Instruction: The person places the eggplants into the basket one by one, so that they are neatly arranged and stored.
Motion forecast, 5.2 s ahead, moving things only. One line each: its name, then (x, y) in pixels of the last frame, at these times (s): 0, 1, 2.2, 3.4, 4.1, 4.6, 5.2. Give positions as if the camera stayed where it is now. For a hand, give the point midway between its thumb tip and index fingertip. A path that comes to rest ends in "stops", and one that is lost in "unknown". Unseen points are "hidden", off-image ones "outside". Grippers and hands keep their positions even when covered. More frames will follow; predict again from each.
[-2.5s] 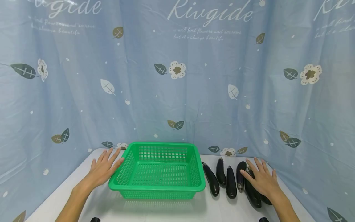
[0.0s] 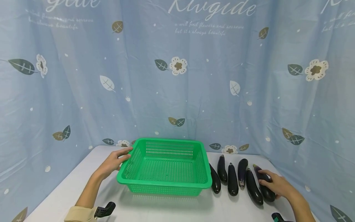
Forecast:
dark purple eggplant with green stem: (265, 184) (264, 178) (244, 166) (218, 159) (205, 157) (199, 157) (193, 159)
right hand: (259, 179) (259, 171) (240, 160) (213, 151) (199, 151) (193, 150) (187, 153)

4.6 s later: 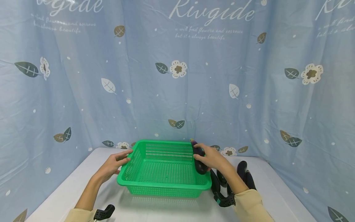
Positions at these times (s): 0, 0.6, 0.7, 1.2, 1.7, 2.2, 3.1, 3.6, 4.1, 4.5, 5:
dark purple eggplant with green stem: (199, 158) (193, 160) (192, 161) (186, 163) (182, 165) (177, 166) (171, 168) (166, 169) (159, 171) (158, 173) (153, 173)
right hand: (193, 152) (187, 155) (185, 156) (179, 157) (175, 160) (170, 160) (164, 163) (158, 163) (153, 166) (151, 168) (147, 168)

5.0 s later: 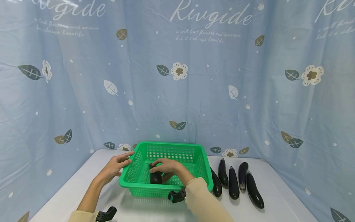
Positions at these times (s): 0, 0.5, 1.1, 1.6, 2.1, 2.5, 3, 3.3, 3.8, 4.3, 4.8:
dark purple eggplant with green stem: (155, 175) (152, 175) (148, 175) stops
right hand: (149, 170) (146, 172) (143, 172) (143, 173) (144, 175) (146, 175) (149, 174) (152, 173) (156, 171) (164, 169) (175, 166)

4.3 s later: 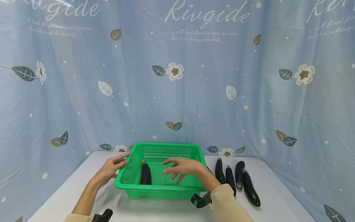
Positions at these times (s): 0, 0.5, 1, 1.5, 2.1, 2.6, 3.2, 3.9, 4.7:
right hand: (161, 170) (171, 166) (184, 165) (198, 162) (214, 164) (226, 166) (235, 167) (240, 171) (248, 175)

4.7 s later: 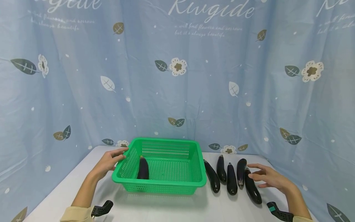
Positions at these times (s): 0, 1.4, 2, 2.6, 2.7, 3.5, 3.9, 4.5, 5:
long dark purple eggplant: (252, 187) (251, 187) (252, 187) (253, 187) (253, 187) (254, 187) (255, 186) (254, 183) (253, 179)
right hand: (250, 173) (250, 182) (249, 183) (250, 183) (250, 183) (251, 182) (252, 181) (252, 178) (251, 174)

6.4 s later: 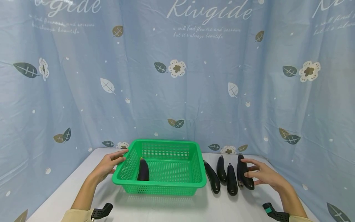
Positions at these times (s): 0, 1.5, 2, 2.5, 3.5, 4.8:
long dark purple eggplant: (245, 173) (230, 171) (225, 171) (221, 168) (208, 160) (188, 158)
right hand: (244, 168) (228, 168) (223, 167) (218, 165) (205, 157) (184, 154)

